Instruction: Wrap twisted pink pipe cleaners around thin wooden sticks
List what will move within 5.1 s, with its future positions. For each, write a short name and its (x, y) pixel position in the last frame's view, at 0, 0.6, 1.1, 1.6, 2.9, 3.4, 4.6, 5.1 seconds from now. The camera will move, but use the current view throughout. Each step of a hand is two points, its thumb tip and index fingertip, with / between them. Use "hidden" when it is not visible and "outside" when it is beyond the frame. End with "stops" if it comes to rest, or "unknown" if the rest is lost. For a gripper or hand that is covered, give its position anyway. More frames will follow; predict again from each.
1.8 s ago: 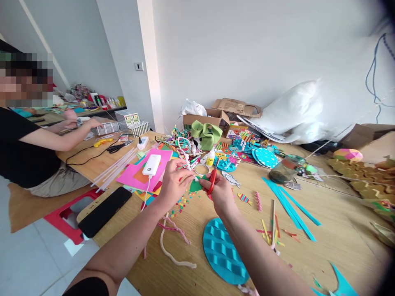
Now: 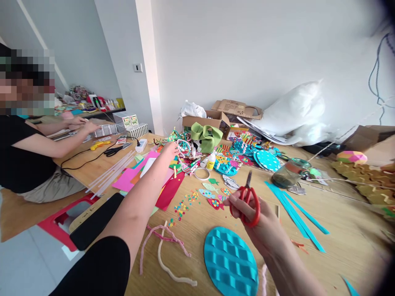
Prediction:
red-handled scissors: (248, 200) outside (278, 295) outside outside stops
twisted pale pink pipe cleaner: (264, 278) (264, 278) (264, 278) (264, 278) (264, 278) (282, 287) outside outside
left hand: (179, 140)/(179, 140) (191, 181)/(190, 179) (214, 216)/(212, 210) (214, 238)/(214, 231) (236, 284)/outside (239, 286)/(248, 295) (225, 265)/(228, 266) outside
right hand: (233, 195)/(233, 200) (321, 276)/(328, 284) outside outside outside outside outside outside

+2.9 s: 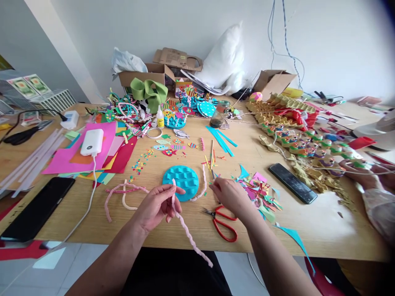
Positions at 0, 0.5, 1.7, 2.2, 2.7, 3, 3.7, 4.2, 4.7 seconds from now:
long twisted pink pipe cleaner: (186, 229) (187, 220) (188, 220) (184, 196) (182, 199) (180, 190) (175, 202) (172, 205) (165, 201)
twisted pale pink pipe cleaner: (204, 184) (205, 178) (182, 209) (181, 197) (175, 192) (170, 187) (167, 198) (166, 200) (162, 197)
left hand: (176, 188)/(183, 192) (178, 188)/(185, 190) (173, 184)/(173, 183) (183, 189)/(187, 189) (156, 177)/(159, 175) (147, 177)/(149, 174) (140, 189)/(144, 186) (142, 200)/(144, 193) (140, 199)/(143, 193)
right hand: (213, 187)/(216, 191) (207, 185)/(209, 192) (235, 184)/(233, 179) (184, 202)/(187, 215) (201, 195)/(187, 211) (201, 196)/(194, 198) (199, 208)/(189, 202) (209, 207)/(203, 204) (206, 212)/(197, 213)

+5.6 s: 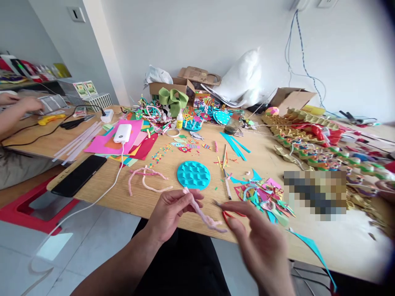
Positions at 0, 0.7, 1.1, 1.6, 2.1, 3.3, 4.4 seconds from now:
red-handled scissors: (230, 215) (230, 215) (230, 215) (230, 215) (230, 215) (240, 219) (217, 220)
long twisted pink pipe cleaner: (202, 215) (194, 204) (197, 216) (198, 220) (199, 206) (193, 188) (198, 189)
twisted pale pink pipe cleaner: (200, 211) (194, 203) (195, 211) (196, 214) (197, 201) (191, 185) (196, 187)
left hand: (192, 196)/(197, 193) (193, 193)/(199, 193) (187, 187)/(190, 186) (183, 178)/(186, 176) (200, 199)/(201, 208) (192, 182)/(197, 184) (194, 184)/(197, 184)
right hand: (227, 217)/(224, 208) (195, 208)/(191, 211) (196, 212)/(188, 217) (198, 215)/(194, 227) (200, 207)/(195, 215) (237, 220)/(233, 217) (215, 205)/(197, 217)

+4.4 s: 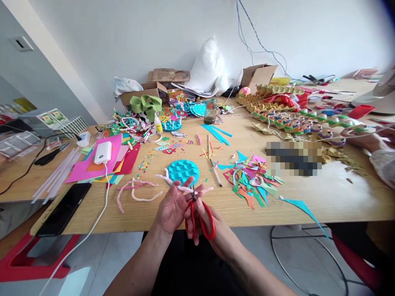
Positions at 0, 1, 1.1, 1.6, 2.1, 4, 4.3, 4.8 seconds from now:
red-handled scissors: (199, 214) (202, 220) (204, 221) (208, 206) (194, 169) (231, 186) (221, 200) (220, 201)
long twisted pink pipe cleaner: (182, 188) (182, 192) (182, 192) (180, 185) (171, 171) (173, 159) stops
twisted pale pink pipe cleaner: (179, 187) (180, 189) (180, 189) (181, 184) (171, 171) (173, 159) stops
twisted cream pipe cleaner: (138, 199) (138, 199) (138, 199) (138, 199) (138, 199) (138, 199) (138, 202) (120, 177)
left hand: (176, 185)/(180, 184) (178, 186)/(181, 187) (177, 185)/(180, 186) (189, 192)/(195, 189) (149, 172)/(154, 164) (133, 202)/(138, 197) (137, 202)/(145, 201) (123, 188)/(124, 185)
right hand: (198, 199)/(186, 215) (204, 206)/(193, 225) (205, 207)/(197, 226) (193, 203)/(199, 205) (185, 177)/(190, 176) (223, 191)/(225, 190) (219, 200)/(219, 201) (218, 201)/(223, 200)

